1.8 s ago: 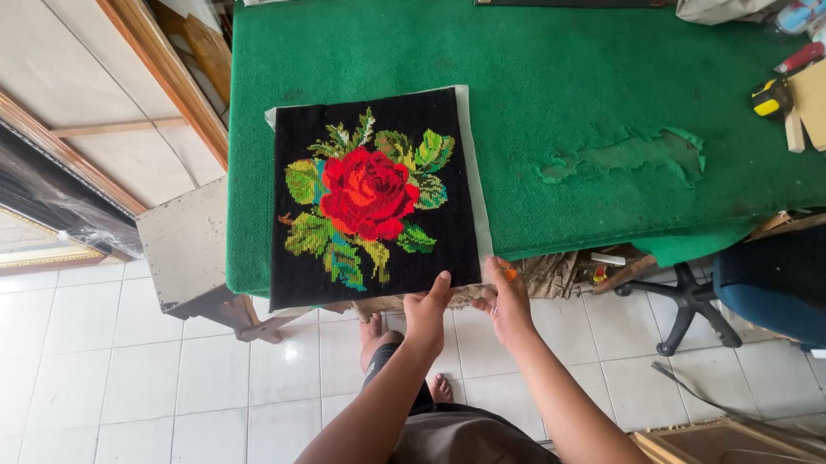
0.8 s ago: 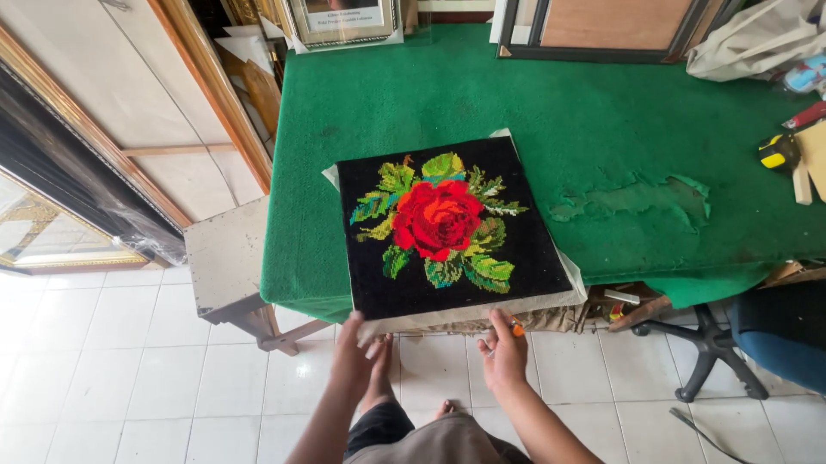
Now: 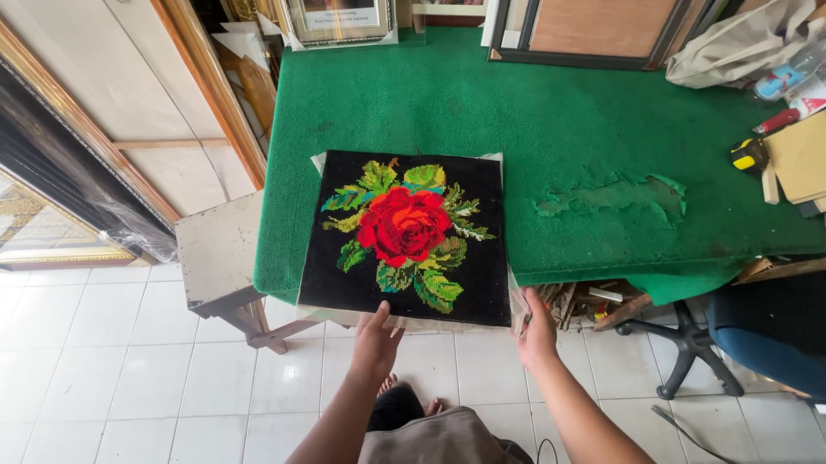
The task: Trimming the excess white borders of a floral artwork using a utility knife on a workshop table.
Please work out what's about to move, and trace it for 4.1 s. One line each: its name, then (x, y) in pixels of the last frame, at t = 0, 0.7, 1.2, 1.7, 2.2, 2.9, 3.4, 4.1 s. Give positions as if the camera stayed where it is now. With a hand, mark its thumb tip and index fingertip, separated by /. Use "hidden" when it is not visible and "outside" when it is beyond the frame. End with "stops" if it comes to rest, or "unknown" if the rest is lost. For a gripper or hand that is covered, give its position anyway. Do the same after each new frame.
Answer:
orange and metal utility knife: (527, 318) (509, 305) (511, 320) (553, 310) (542, 306) (534, 305) (538, 298) (534, 292)
left hand: (385, 305)/(376, 305) (347, 210)/(353, 222) (396, 335)/(395, 344) (394, 307)/(395, 304) (471, 312)/(462, 311) (472, 311)/(465, 318) (497, 298)/(461, 306) (478, 321)/(456, 317)
right hand: (530, 291)/(523, 290) (512, 271)/(516, 281) (524, 290)/(518, 289) (530, 300)/(531, 288) (521, 301)/(523, 299) (511, 307)/(516, 298) (520, 296)/(521, 290) (513, 283)/(514, 285)

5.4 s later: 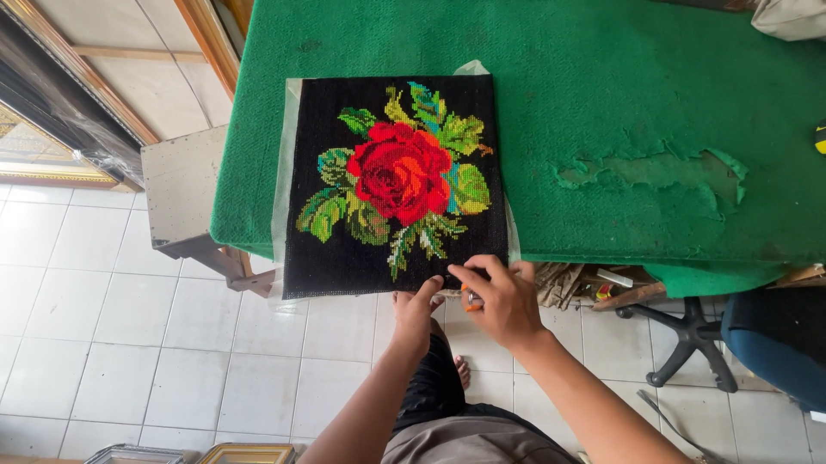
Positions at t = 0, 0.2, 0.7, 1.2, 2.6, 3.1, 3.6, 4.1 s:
orange and metal utility knife: (471, 299) (464, 317) (540, 282) (528, 286) (538, 288) (530, 307) (522, 321) (513, 318)
left hand: (443, 275)/(430, 293) (445, 272)/(430, 290) (462, 287)/(433, 303) (472, 276)/(420, 296) (455, 296)/(440, 295) (478, 286)/(443, 277) (465, 292)/(439, 276) (463, 285)/(412, 297)
right hand: (472, 289)/(454, 269) (467, 305)/(446, 281) (512, 265)/(522, 267) (494, 275)/(507, 276) (507, 276)/(514, 272) (520, 262)/(516, 283) (491, 299)/(485, 309) (486, 291)/(485, 300)

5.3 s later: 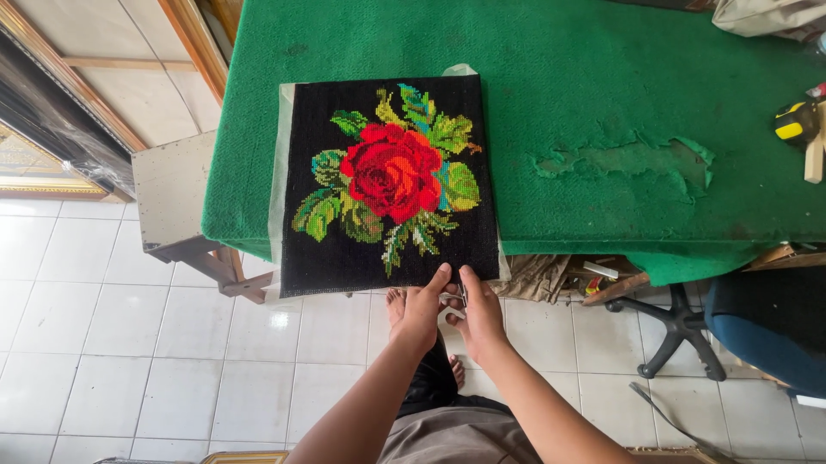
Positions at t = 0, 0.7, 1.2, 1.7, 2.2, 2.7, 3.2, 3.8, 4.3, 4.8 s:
orange and metal utility knife: (462, 296) hidden hidden (514, 283) (524, 275) (526, 278) (495, 310) (528, 283) (527, 276) (485, 301)
left hand: (457, 258)/(440, 285) (463, 251)/(432, 275) (430, 253)/(419, 283) (470, 261)/(447, 285) (453, 249)/(418, 289) (437, 243)/(432, 266) (460, 265)/(434, 270) (464, 258)/(446, 258) (459, 252)/(455, 252) (460, 261)/(460, 263)
right hand: (461, 266)/(459, 282) (464, 267)/(458, 285) (462, 271)/(456, 286) (490, 259)/(488, 275) (494, 251)/(501, 267) (502, 254)/(505, 265) (497, 281)/(489, 291) (503, 262)/(504, 276) (493, 261)/(506, 267) (484, 270)/(477, 282)

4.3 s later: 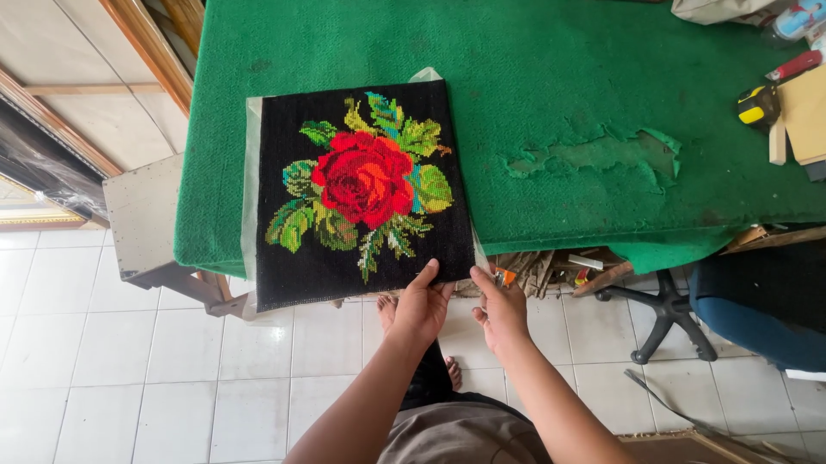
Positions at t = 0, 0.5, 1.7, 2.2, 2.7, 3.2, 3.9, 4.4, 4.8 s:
black rose embroidery panel: (360, 192) (360, 192) (360, 190) (359, 191) (358, 192) (359, 190) (359, 189) (363, 189) (387, 180)
orange and metal utility knife: (503, 278) (464, 307) (501, 289) (470, 301) (471, 297) (469, 296) (468, 294) (508, 264) (536, 247)
left hand: (436, 259)/(433, 259) (439, 267)/(440, 269) (455, 261)/(456, 275) (471, 275)/(463, 276) (467, 278)/(456, 270) (472, 279)/(460, 275) (496, 277)/(477, 269) (430, 277)/(427, 279) (443, 255)/(435, 274)
right hand: (469, 266)/(483, 271) (460, 275)/(456, 287) (473, 269)/(480, 279) (475, 278)/(462, 293) (464, 262)/(464, 281) (462, 259)/(466, 278) (467, 257)/(461, 271) (485, 251)/(496, 264) (509, 243)/(528, 247)

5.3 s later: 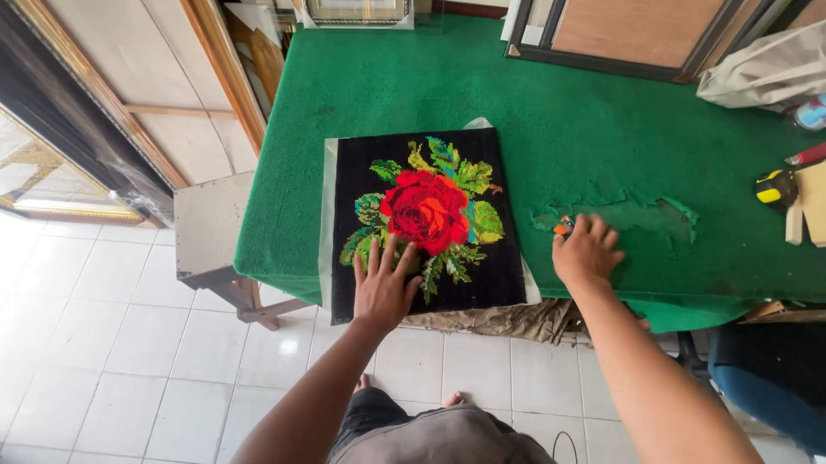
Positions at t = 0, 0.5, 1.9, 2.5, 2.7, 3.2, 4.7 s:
black rose embroidery panel: (421, 219) (410, 218) (411, 223) (411, 224) (403, 223) (407, 224) (411, 223)
left hand: (419, 278)/(415, 245) (416, 268)/(409, 236) (341, 331)/(330, 312) (336, 328)/(325, 308) (335, 324)/(323, 307) (366, 338)/(368, 331) (362, 294)/(374, 299)
right hand: (559, 238)/(580, 221) (429, 267)/(442, 231) (381, 326)/(388, 328) (401, 326)/(401, 328) (385, 307)/(383, 316) (389, 306)/(395, 311) (397, 293)/(390, 307)

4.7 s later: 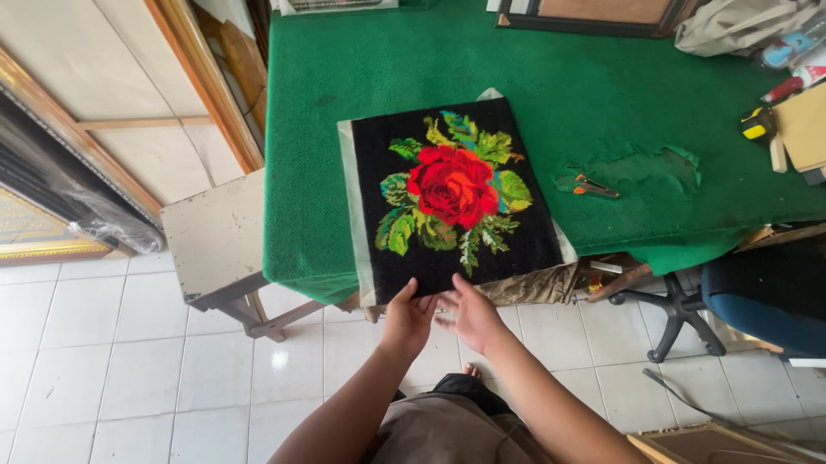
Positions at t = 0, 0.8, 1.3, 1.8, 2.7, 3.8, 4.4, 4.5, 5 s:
orange and metal utility knife: (595, 189) (595, 185) (528, 231) (451, 324) (439, 300) (468, 300) (471, 298) (457, 305) (437, 309)
left hand: (415, 276)/(422, 280) (431, 278)/(432, 263) (427, 277)/(430, 272) (420, 285)/(433, 289) (434, 276)/(447, 287) (384, 280)/(381, 294) (378, 281)/(381, 293) (385, 285)/(382, 294) (382, 299)/(379, 302)
right hand: (452, 269)/(444, 285) (588, 196)/(601, 179) (524, 231)/(512, 234) (440, 291)/(432, 299) (426, 277)/(423, 292) (446, 293)/(450, 292) (451, 267)/(452, 285) (432, 277)/(437, 292) (408, 288)/(415, 301)

